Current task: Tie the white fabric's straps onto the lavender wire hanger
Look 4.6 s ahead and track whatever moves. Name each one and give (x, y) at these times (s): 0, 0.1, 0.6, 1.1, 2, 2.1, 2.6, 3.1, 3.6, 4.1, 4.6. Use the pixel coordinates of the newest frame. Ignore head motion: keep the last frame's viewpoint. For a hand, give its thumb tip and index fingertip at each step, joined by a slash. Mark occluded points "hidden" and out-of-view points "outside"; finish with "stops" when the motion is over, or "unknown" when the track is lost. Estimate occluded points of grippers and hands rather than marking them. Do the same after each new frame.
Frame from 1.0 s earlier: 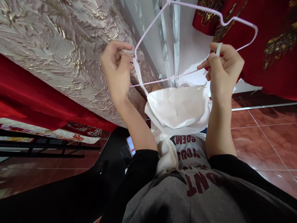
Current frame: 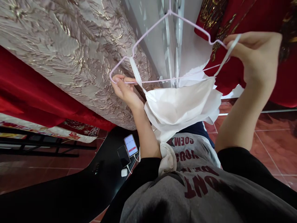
lavender wire hanger: (172, 53) (172, 53) (174, 49) (177, 48) (178, 48) (179, 48) (168, 50) (168, 55) (157, 51) (167, 50) (176, 46)
white fabric garment with straps: (180, 108) (180, 109) (181, 109) (179, 111) (172, 109) (174, 110) (182, 106) (186, 101) (168, 105) (178, 103) (176, 106)
left hand: (112, 78)/(121, 80) (111, 77)/(121, 80) (114, 79)/(126, 76) (112, 74)/(128, 78) (123, 60)/(124, 58) (123, 63)/(128, 61) (136, 64)/(146, 71) (139, 69)/(144, 71) (123, 71)/(129, 70) (139, 73)/(138, 72) (154, 76)/(149, 76)
right hand: (223, 45)/(226, 41) (211, 43)/(215, 42) (213, 49)/(217, 55) (178, 75)/(177, 73) (180, 83)/(172, 80) (182, 83)/(174, 78) (201, 57)/(202, 57) (244, 49)/(251, 32) (194, 72)/(198, 61) (240, 49)/(247, 33) (177, 81)/(174, 75)

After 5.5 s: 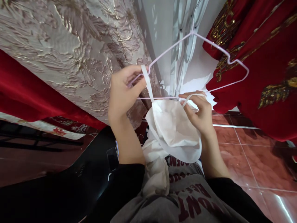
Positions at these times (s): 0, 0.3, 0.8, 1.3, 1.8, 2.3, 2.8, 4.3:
lavender wire hanger: (188, 69) (187, 70) (182, 68) (175, 69) (182, 70) (177, 69) (186, 70) (177, 69)
white fabric garment with straps: (174, 128) (173, 128) (183, 125) (185, 121) (186, 121) (176, 117) (181, 123) (173, 123)
left hand: (145, 80)/(143, 73) (121, 81)/(133, 85) (125, 82)/(139, 95) (121, 81)/(132, 93) (128, 83)/(139, 97) (128, 77)/(135, 92) (134, 81)/(143, 94) (137, 83)/(147, 89)
right hand: (182, 102)/(177, 98) (181, 103)/(175, 99) (227, 91)/(230, 85) (228, 70)/(231, 71) (225, 66)/(224, 68) (222, 61)/(230, 67) (200, 94)/(195, 81) (178, 107)/(176, 95)

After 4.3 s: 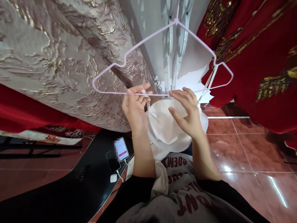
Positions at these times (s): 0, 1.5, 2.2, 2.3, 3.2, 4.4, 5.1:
lavender wire hanger: (169, 65) (171, 63) (181, 62) (179, 62) (174, 60) (176, 62) (179, 61)
white fabric garment with straps: (169, 124) (176, 119) (173, 120) (171, 121) (169, 121) (178, 118) (171, 121)
left hand: (125, 84)/(138, 90) (126, 84)/(138, 98) (121, 100)/(98, 89) (115, 100)/(85, 91) (118, 68)/(118, 60) (118, 82)/(131, 91) (129, 86)/(136, 89)
right hand: (173, 106)/(170, 95) (239, 68)/(260, 45) (191, 92)/(184, 91) (192, 93)/(184, 92) (183, 95)/(176, 93) (219, 68)/(220, 65) (179, 96)/(175, 92)

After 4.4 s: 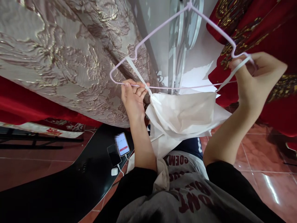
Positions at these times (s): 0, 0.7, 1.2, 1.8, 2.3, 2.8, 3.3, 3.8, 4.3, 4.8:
white fabric garment with straps: (183, 116) (176, 119) (175, 118) (173, 121) (178, 122) (183, 118) (184, 121) (174, 118) (171, 118) (172, 117)
left hand: (121, 75)/(134, 86) (133, 80)/(140, 84) (98, 69)/(121, 62) (129, 77)/(137, 86) (131, 77)/(139, 86) (132, 78)/(140, 86) (137, 78)/(143, 87) (116, 88)/(117, 80) (111, 79)/(97, 74) (116, 68)/(109, 62)
right hand: (231, 64)/(234, 60) (185, 93)/(181, 89) (187, 92)/(181, 92) (202, 92)/(203, 87) (220, 84)/(215, 85) (259, 71)/(266, 61) (252, 82)/(262, 76) (192, 93)/(189, 86) (191, 93)/(188, 87) (189, 94)/(185, 91)

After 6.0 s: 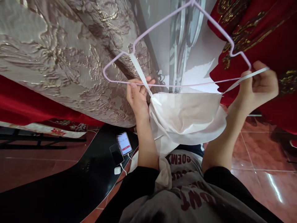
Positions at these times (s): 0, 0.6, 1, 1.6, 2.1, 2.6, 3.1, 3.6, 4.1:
white fabric garment with straps: (185, 118) (182, 120) (175, 119) (177, 117) (173, 118) (177, 120) (181, 116) (177, 117) (177, 118)
left hand: (129, 78)/(140, 85) (133, 78)/(143, 86) (142, 87)/(153, 99) (103, 71)/(108, 56) (133, 84)/(133, 80) (136, 79)/(142, 86) (138, 79)/(142, 88) (125, 89)/(120, 80) (135, 66)/(137, 60)
right hand: (243, 72)/(253, 65) (237, 68)/(233, 59) (182, 94)/(177, 91) (183, 95)/(177, 91) (180, 97)/(174, 92) (217, 80)/(218, 70) (262, 69)/(295, 48) (196, 85)/(188, 88) (194, 91)/(187, 92)

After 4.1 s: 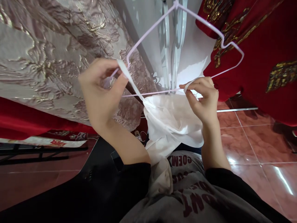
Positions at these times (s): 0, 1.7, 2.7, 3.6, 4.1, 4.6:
lavender wire hanger: (175, 55) (179, 54) (178, 54) (174, 55) (175, 53) (181, 52)
white fabric garment with straps: (173, 120) (181, 120) (171, 121) (168, 123) (174, 120) (181, 121)
left hand: (125, 72)/(126, 67) (111, 87)/(126, 95) (147, 96)/(145, 106) (121, 87)/(127, 88) (116, 85)/(127, 94) (119, 84)/(134, 94)
right hand: (187, 91)/(180, 93) (224, 53)/(230, 47) (175, 94)/(170, 91) (174, 96)/(168, 89) (209, 65)/(208, 65) unknown

